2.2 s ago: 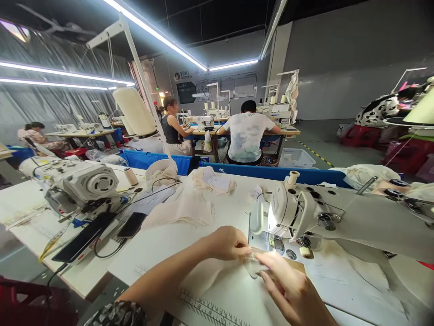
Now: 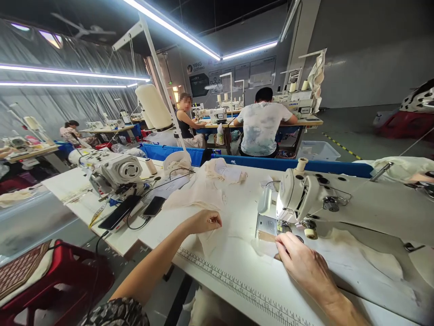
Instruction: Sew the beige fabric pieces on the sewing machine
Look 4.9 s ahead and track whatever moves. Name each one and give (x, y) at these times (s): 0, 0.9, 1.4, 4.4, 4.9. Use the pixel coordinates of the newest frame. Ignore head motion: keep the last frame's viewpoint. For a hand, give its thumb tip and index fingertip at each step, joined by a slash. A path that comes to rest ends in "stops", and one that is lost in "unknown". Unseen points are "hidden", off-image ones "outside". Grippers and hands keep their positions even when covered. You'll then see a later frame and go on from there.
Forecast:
large sheer beige fabric piece: (209, 241) (209, 235) (207, 227) (212, 235) (231, 246)
left hand: (218, 229)/(219, 230) (222, 207)/(225, 211) (211, 185)/(210, 192) (239, 218)/(234, 222) (260, 234)/(254, 234)
right hand: (278, 242)/(276, 251) (282, 242)/(283, 250) (274, 258)/(263, 245) (272, 256)/(263, 247) (281, 254)/(275, 247)

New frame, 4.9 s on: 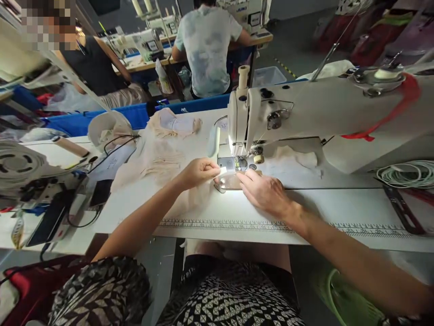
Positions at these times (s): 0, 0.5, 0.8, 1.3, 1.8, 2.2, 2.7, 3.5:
large sheer beige fabric piece: (200, 195) (209, 190) (209, 191) (209, 190) (201, 190) (189, 184) (190, 183) (193, 182)
left hand: (223, 175)/(218, 176) (230, 172)/(224, 173) (231, 173)/(227, 174) (232, 172)/(226, 176) (227, 169)/(227, 170) (229, 186)/(237, 179) (233, 179)/(237, 175) (235, 180)/(237, 178)
right hand: (242, 183)/(238, 179) (239, 183)/(235, 180) (241, 183)/(237, 181) (243, 182)/(238, 180) (241, 182)/(236, 179) (241, 182)/(234, 176) (253, 171)/(249, 175) (253, 156)/(257, 170)

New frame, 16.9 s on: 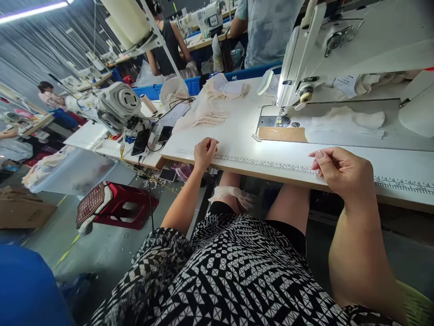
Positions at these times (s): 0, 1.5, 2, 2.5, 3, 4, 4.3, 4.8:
small sheer beige fabric piece: hidden hidden (359, 127) (285, 143) (271, 141) stops

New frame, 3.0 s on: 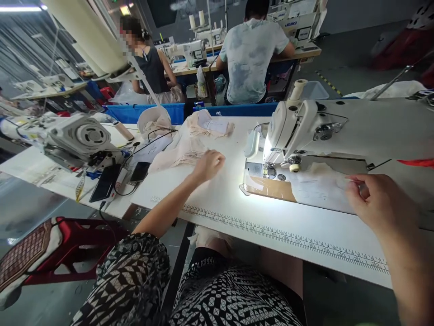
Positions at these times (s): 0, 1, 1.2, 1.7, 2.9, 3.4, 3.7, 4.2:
large sheer beige fabric piece: hidden (181, 163) (178, 170) (179, 159) (192, 176) (210, 187) (196, 188) (215, 194)
left hand: (222, 162)/(224, 162) (191, 153)/(196, 148) (186, 167)/(191, 155) (194, 159)/(199, 149) (219, 168)/(216, 168) (245, 178)/(238, 180) (225, 180)/(219, 182) (247, 176)/(242, 180)
right hand: (347, 182)/(344, 180) (345, 188)/(342, 185) (343, 188)/(340, 184) (344, 190)/(342, 185) (267, 207)/(263, 193) (269, 193)/(266, 188) (258, 193)/(256, 184) (257, 191)/(255, 188)

